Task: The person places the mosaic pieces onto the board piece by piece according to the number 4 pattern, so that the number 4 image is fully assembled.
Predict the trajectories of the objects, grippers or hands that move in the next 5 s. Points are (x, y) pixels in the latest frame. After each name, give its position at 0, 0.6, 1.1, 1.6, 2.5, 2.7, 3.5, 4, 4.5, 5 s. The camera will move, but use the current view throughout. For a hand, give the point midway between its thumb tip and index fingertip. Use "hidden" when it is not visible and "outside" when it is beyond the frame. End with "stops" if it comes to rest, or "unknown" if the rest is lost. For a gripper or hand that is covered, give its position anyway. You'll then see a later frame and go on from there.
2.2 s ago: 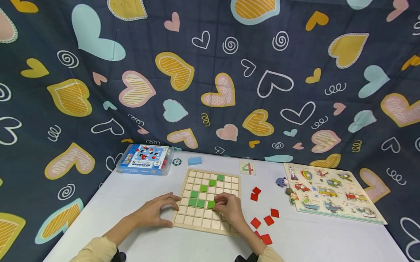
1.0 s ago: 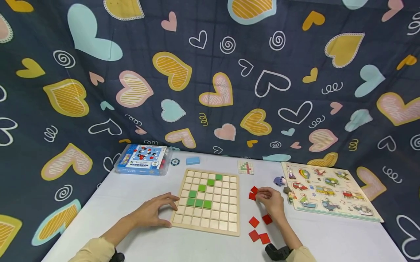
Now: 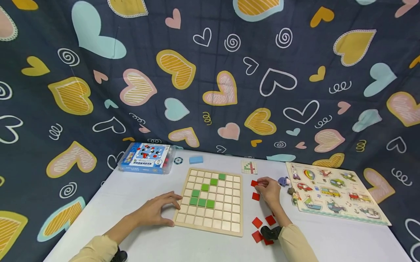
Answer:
red square mosaic tile: (255, 183) (249, 185) (235, 185) (225, 183) (221, 183) stops
red square mosaic tile: (256, 196) (256, 196) (256, 196) (256, 196) (256, 196) (256, 196) (255, 194) (251, 192) (234, 190) (224, 190)
right hand: (254, 184) (250, 185) (235, 185) (225, 184) (238, 185) (249, 188) (255, 195) (251, 193) (234, 191) (223, 190)

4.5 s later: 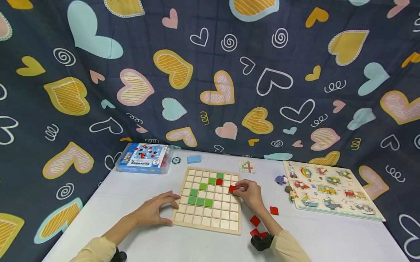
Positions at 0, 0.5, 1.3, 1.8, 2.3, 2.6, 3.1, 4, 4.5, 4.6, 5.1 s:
red square mosaic tile: (232, 189) (222, 189) (218, 189) stops
red square mosaic tile: (274, 211) (274, 211) (274, 211) (274, 211) (273, 209) (267, 206) (241, 198) (220, 195) stops
right hand: (232, 190) (221, 189) (242, 189) (273, 210) (273, 210) (266, 206) (240, 199) (219, 195) (217, 196) (218, 196) (244, 199)

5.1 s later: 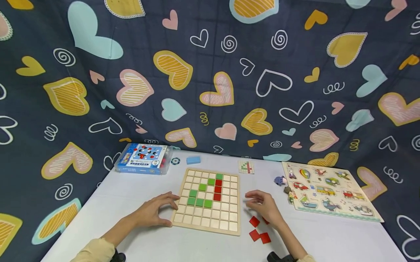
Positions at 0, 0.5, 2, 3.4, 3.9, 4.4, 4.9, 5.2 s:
red square mosaic tile: (266, 221) (266, 221) (234, 208) (216, 205) stops
red square mosaic tile: (254, 221) (254, 221) (254, 221) (254, 221) (254, 223) (251, 215) (233, 214) (221, 215)
right hand: (243, 200) (265, 218) (234, 208) (246, 212) (252, 221) (250, 215) (232, 214) (220, 215)

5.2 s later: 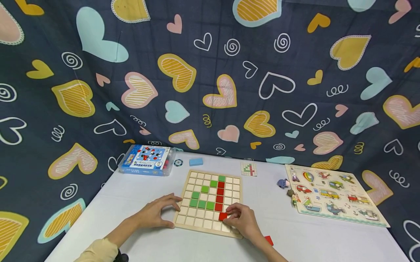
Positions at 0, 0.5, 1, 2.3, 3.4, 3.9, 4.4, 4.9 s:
red square mosaic tile: (269, 240) (269, 240) (269, 240) (266, 231) (228, 221) (219, 225) stops
right hand: (223, 217) (217, 216) (239, 218) (265, 231) (228, 222) (218, 224) (218, 225) (252, 239)

